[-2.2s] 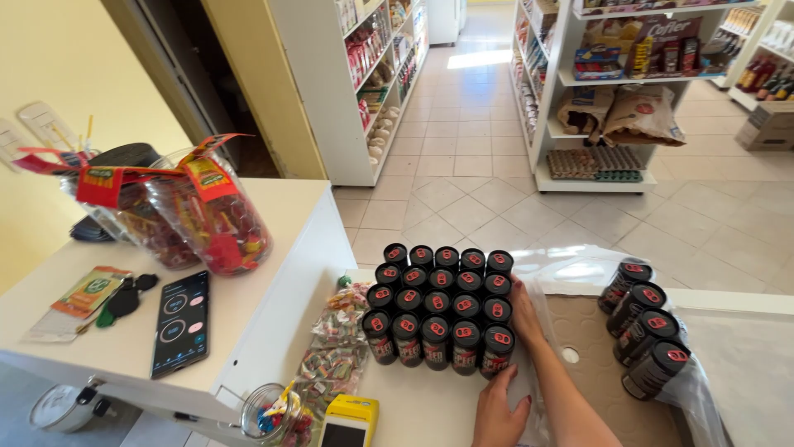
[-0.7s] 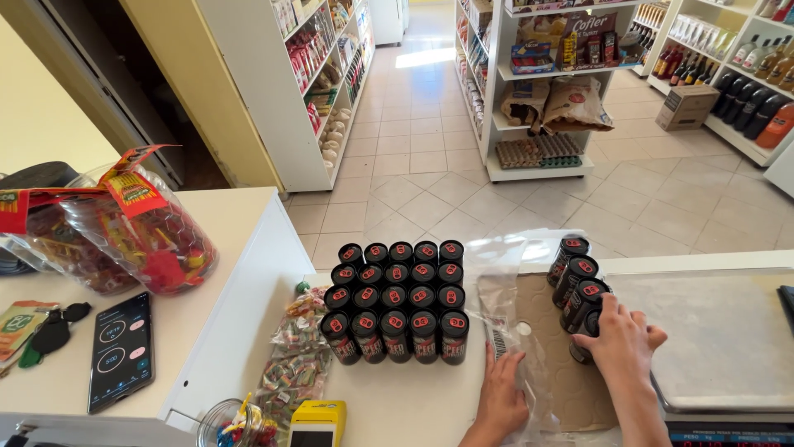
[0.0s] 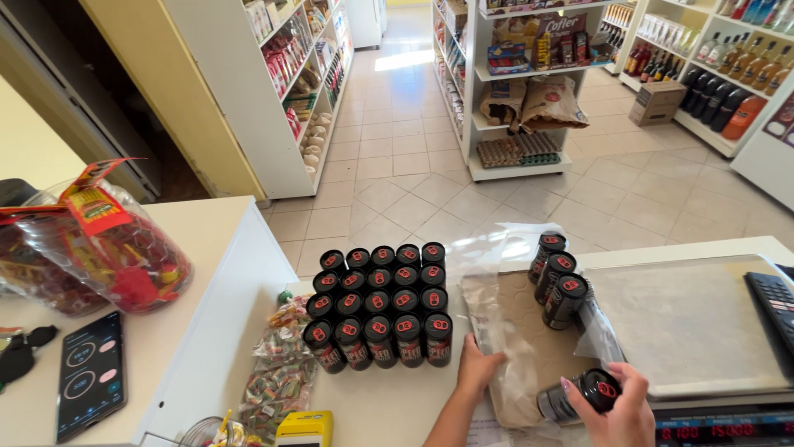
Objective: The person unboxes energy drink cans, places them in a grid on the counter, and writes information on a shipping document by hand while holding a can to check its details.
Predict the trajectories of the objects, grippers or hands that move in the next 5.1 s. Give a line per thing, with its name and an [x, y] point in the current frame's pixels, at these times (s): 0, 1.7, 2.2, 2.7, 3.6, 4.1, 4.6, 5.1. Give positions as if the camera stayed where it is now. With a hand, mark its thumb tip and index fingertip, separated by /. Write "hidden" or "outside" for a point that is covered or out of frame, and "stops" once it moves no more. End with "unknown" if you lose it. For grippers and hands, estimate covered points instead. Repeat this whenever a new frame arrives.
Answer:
black Speed energy drink can: [576, 396] [492, 442] stops
black Speed energy drink can: [563, 302] [554, 296] [551, 300] [546, 299] [547, 300] [544, 299] [541, 295] [538, 296]
black Speed energy drink can: [555, 277] [543, 272] [547, 276] [543, 276] [541, 274] [534, 276] [536, 272] [540, 266]
cardboard tray with torn plastic wrap: [533, 341] [527, 338] [520, 343] [516, 343] [513, 342] stops
left hand: [504, 351]/[486, 336] [486, 348]/[478, 329] [478, 330]/[473, 319] [473, 333]/[467, 315] [469, 331]/[446, 311] [465, 339]/[456, 320] [464, 339]/[449, 315] [467, 339]/[452, 312]
right hand: [563, 387]/[612, 367] [556, 410]/[575, 411] [545, 419]/[591, 403] [544, 421]/[591, 399] [551, 415]/[593, 397] [593, 380]/[579, 363] [567, 381]/[571, 361] [574, 379]/[580, 359]

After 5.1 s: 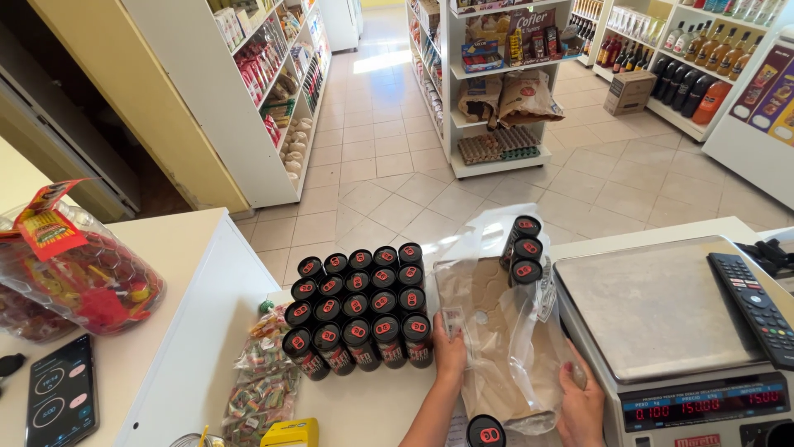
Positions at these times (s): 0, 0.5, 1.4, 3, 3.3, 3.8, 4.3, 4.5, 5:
black Speed energy drink can: [485, 435] [485, 435] [485, 435] [475, 437] [460, 398] [423, 295] [413, 282] [410, 277] [422, 277]
black Speed energy drink can: [524, 283] [547, 259] [657, 292] [613, 256] stops
black Speed energy drink can: [524, 255] [550, 235] [661, 264] [576, 253] stops
cardboard tray with torn plastic wrap: [499, 333] [513, 315] [612, 348] [579, 292] stops
left hand: [459, 332]/[443, 306] [469, 307]/[464, 281] [548, 324]/[535, 316] outside/[488, 412] [464, 409]/[457, 374] [408, 359]/[377, 264] [421, 360]/[368, 258] [430, 345]/[367, 255] [407, 336]/[377, 257]
right hand: [563, 361]/[567, 342] [582, 350]/[587, 327] [697, 399]/[704, 386] [554, 428]/[530, 428] [469, 441]/[476, 397] [435, 339]/[420, 322] [445, 315]/[422, 323] [445, 319]/[430, 311] [454, 328]/[429, 310]

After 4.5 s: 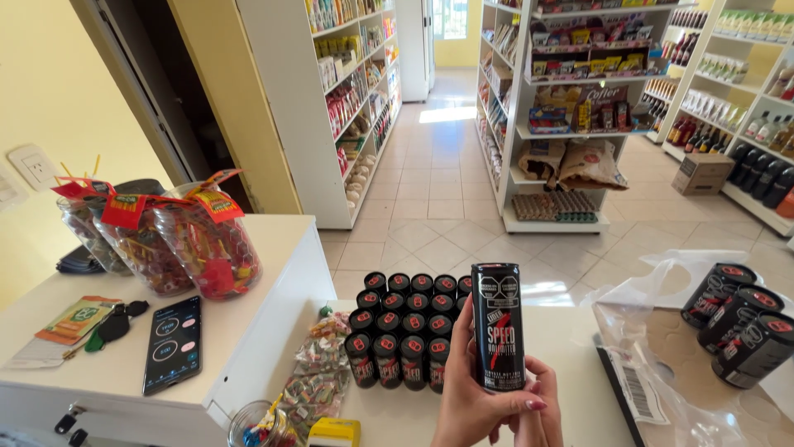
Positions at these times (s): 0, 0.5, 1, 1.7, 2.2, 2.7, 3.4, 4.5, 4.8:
black Speed energy drink can: [499, 327] [512, 328] [514, 325] [523, 329] [519, 327] [519, 327] [519, 326] [514, 331] [513, 331]
left hand: [540, 397]/[473, 297] [514, 383]/[482, 301] [540, 396]/[487, 300] [530, 390]/[501, 308] [530, 388]/[496, 308] [530, 387]/[498, 308] [532, 387]/[498, 308] [498, 299]/[503, 301] [496, 300]/[497, 299]
right hand: [536, 376]/[513, 365] [552, 387]/[515, 364] [547, 379]/[526, 355] [562, 375]/[515, 353] [559, 374]/[510, 354] [559, 373]/[510, 353] [557, 372]/[512, 349] [555, 344]/[488, 368] [552, 341]/[492, 370]

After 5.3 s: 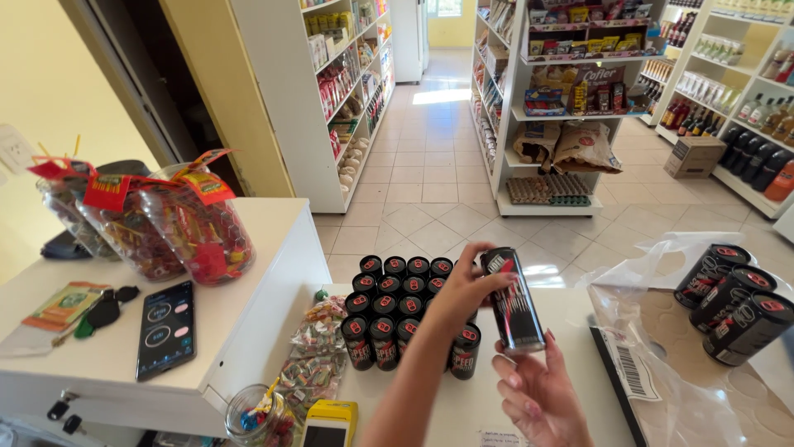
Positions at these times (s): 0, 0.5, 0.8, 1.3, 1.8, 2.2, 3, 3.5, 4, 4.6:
black Speed energy drink can: [512, 300] [521, 291] [501, 282] [490, 285] stops
black Speed energy drink can: [747, 329] [747, 329] [747, 329] [747, 329] [744, 319] [745, 318] [571, 310] [527, 331] [557, 315] [563, 305]
left hand: [512, 277]/[500, 253] [518, 307]/[521, 277] [500, 299]/[500, 274] [520, 292]/[514, 261] [737, 331]/[761, 291] [747, 344]/[759, 296] [594, 301]/[567, 270] [545, 268]/[558, 262] [539, 233]/[566, 249] [535, 251]/[565, 286]
right hand: [545, 335]/[494, 349] [538, 359]/[508, 359] [554, 407]/[542, 407] [541, 437]/[538, 433] [527, 425]/[529, 425] [520, 418]/[521, 420] [513, 380]/[561, 364] [550, 371]/[522, 341] [592, 378]/[566, 308] [653, 395]/[590, 293]

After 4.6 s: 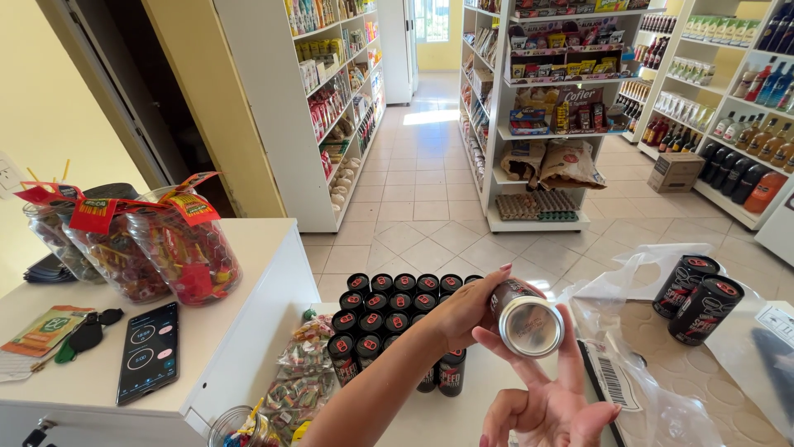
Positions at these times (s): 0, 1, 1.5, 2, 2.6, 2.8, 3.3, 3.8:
black Speed energy drink can: [525, 317] [514, 325] [497, 304] [495, 305] [495, 315] [495, 323] [512, 323] [516, 321]
left hand: [511, 266]/[541, 299] [498, 248]/[491, 285] [481, 230]/[464, 270] [485, 234]/[511, 246] [516, 285]/[508, 267] [526, 306]/[511, 277] [529, 351]/[532, 298] [531, 346]/[535, 295]
right hand: [618, 404]/[561, 305] [554, 374]/[542, 364] [505, 361]/[487, 365] [489, 357]/[478, 389] [484, 362]/[477, 397] [482, 369]/[474, 379] [482, 359]/[489, 330] [490, 358]/[500, 336]

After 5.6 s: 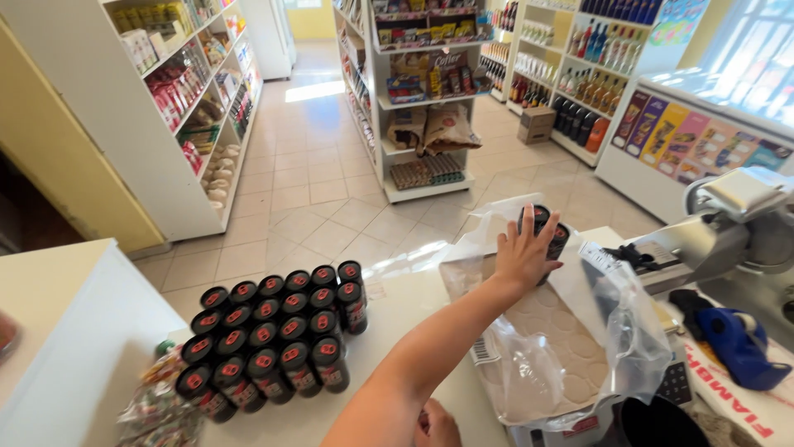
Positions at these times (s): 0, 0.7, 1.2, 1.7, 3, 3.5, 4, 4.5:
black Speed energy drink can: [551, 248] [530, 282] [462, 313] [397, 300] [374, 272] [373, 268] [375, 262] [374, 251]
left hand: [560, 266]/[555, 213] [544, 289]/[531, 246] [483, 293]/[463, 268] [378, 256]/[396, 220] [344, 212]/[385, 235] [347, 221]/[365, 278] [345, 208]/[377, 262] [342, 194]/[385, 226]

